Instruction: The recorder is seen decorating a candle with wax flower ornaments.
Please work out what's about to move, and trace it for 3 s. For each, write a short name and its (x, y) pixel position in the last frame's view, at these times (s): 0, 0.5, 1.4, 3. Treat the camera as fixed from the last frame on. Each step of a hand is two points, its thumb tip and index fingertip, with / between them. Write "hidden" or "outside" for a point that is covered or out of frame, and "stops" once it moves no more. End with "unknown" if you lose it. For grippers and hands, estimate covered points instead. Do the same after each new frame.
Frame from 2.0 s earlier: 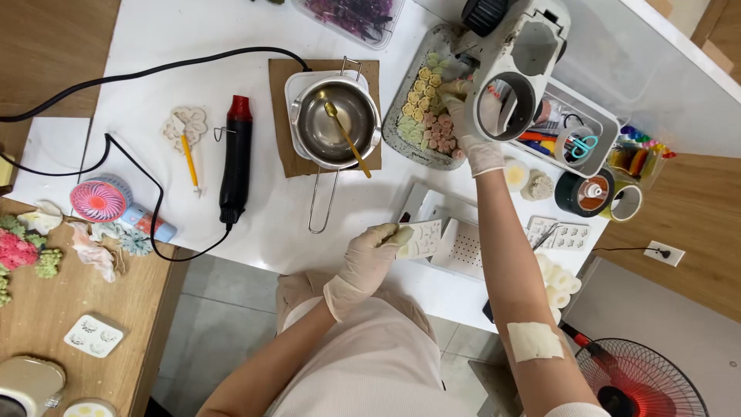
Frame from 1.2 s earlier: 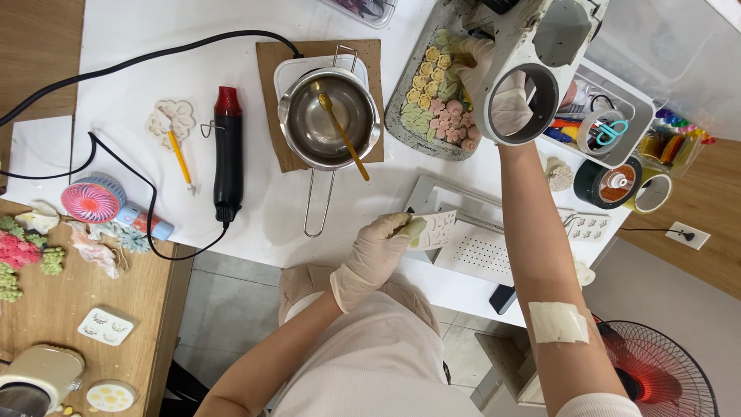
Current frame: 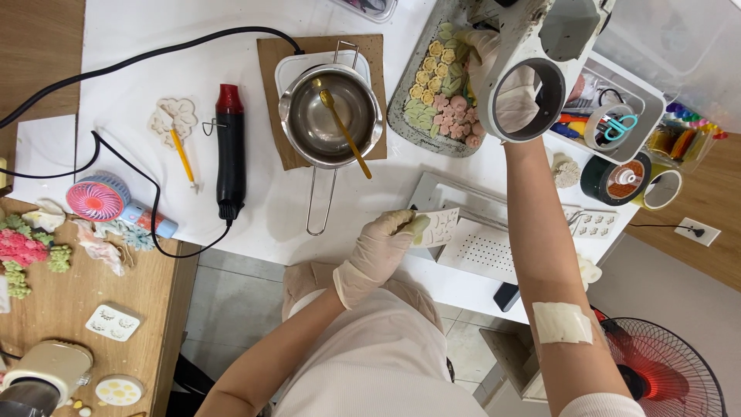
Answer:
small white silicone leaf mold: (434, 228) (433, 228) (432, 209) (480, 305)
left hand: (423, 224)/(423, 219) (422, 223)/(422, 217) (410, 208)/(417, 199) (465, 309)/(457, 301)
right hand: (474, 57)/(465, 34) (486, 53)/(469, 25) (481, 155)/(478, 143) (474, 344)/(491, 323)

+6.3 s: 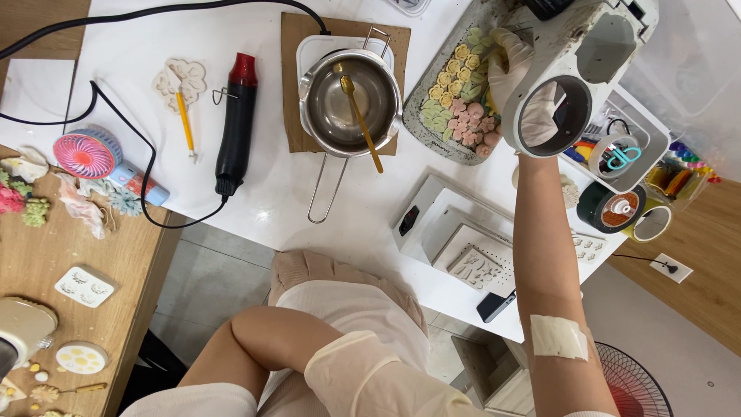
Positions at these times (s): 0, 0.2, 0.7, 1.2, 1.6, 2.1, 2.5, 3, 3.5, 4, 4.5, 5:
small white silicone leaf mold: (475, 268) (475, 268) (475, 268) (475, 268) (493, 256) (514, 291) (549, 297) (644, 260) (625, 236) stops
right hand: (503, 55)/(497, 29) (505, 53)/(500, 28) (538, 103)/(546, 84) (538, 257)/(572, 241) (470, 255)/(519, 236) (494, 286)/(497, 270) (535, 291)/(544, 271) (616, 255)/(659, 259) (597, 238)/(644, 234) (596, 264)/(622, 264) (592, 285)/(623, 284) (507, 236)/(524, 221)

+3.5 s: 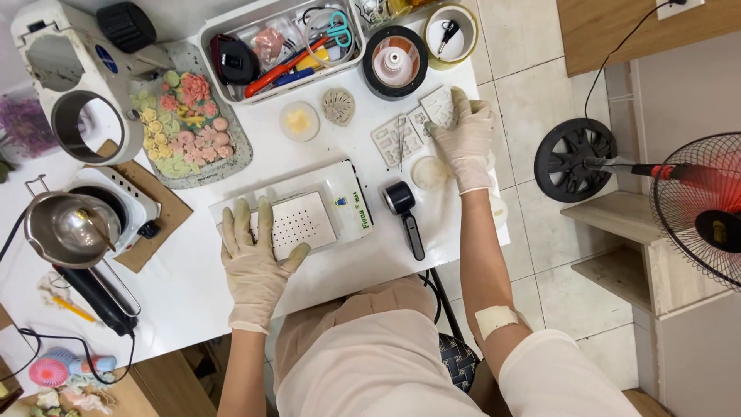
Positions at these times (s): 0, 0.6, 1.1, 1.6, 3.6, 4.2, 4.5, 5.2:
small white silicone leaf mold: (440, 108) (415, 119) stops
left hand: (308, 248)/(264, 202) (313, 240)/(268, 196) (212, 285)/(192, 274) outside unknown
right hand: (428, 130)/(456, 89) (422, 155)/(439, 134) (387, 184)/(391, 162) (235, 224)/(229, 204) (113, 211)/(99, 208) outside outside outside

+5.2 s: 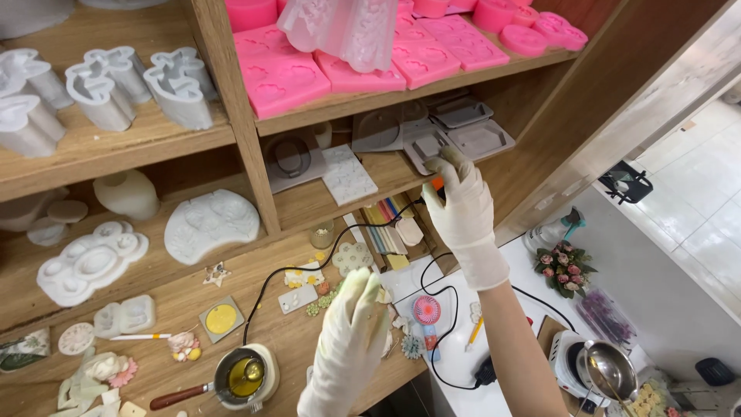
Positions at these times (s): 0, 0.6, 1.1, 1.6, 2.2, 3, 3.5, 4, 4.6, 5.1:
taupe mold with square cavity: (428, 148) (476, 227) outside outside outside outside outside outside stops
left hand: (386, 313)/(372, 279) (415, 295)/(413, 263) outside outside outside outside outside outside outside outside
right hand: (427, 188)/(432, 164) (491, 244)/(483, 237) outside outside outside outside outside outside outside outside

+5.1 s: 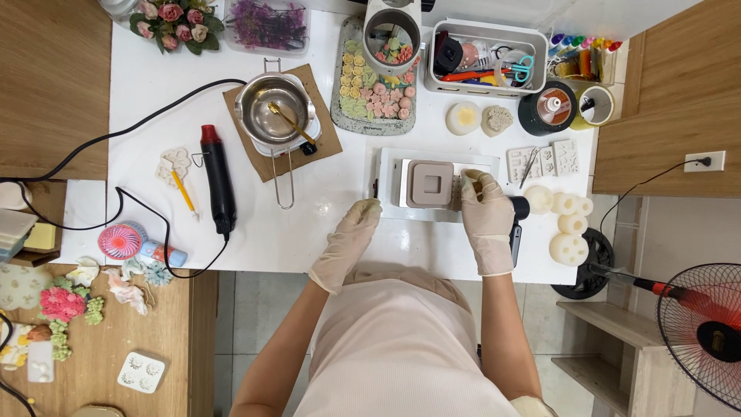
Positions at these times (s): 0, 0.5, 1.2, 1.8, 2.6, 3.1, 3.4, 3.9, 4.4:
taupe mold with square cavity: (430, 184) (430, 184) (430, 184) (430, 184) (430, 184) (370, 187) (331, 188) (262, 192) outside
left hand: (377, 210)/(378, 205) (381, 213)/(381, 207) (400, 218)/(396, 212) (391, 227)/(385, 219) (331, 280)/(323, 274) (323, 237)/(325, 236) (330, 236)/(332, 237) (281, 245)/(289, 241) (105, 333)/(132, 320)
right hand: (465, 181)/(468, 173) (462, 177)/(465, 169) (472, 181)/(473, 171) (447, 137)/(452, 122) (361, 113)/(364, 100) unknown

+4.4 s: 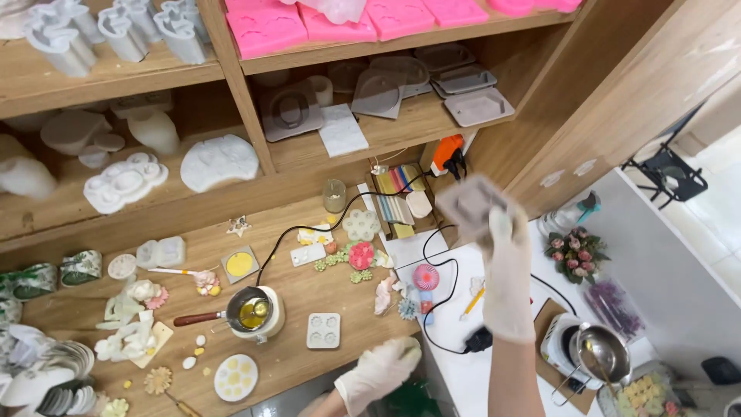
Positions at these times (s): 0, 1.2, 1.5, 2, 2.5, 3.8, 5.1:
taupe mold with square cavity: (474, 206) hidden hidden (428, 108) (428, 108) hidden hidden
translucent white oval mold: (399, 75) (399, 75) (399, 75) (399, 75) (402, 76) outside outside
taupe mold with round cavity: (376, 95) (385, 92) (397, 107) (393, 129) (398, 121) hidden hidden
left hand: (418, 358)/(417, 361) (391, 319)/(392, 315) (373, 320)/(374, 317) (374, 318)/(375, 316) (372, 317)/(373, 312) outside outside
right hand: (496, 212)/(493, 199) (400, 124)/(393, 107) (407, 135)/(407, 127) (413, 153)/(421, 140) (426, 98)/(426, 84) outside outside

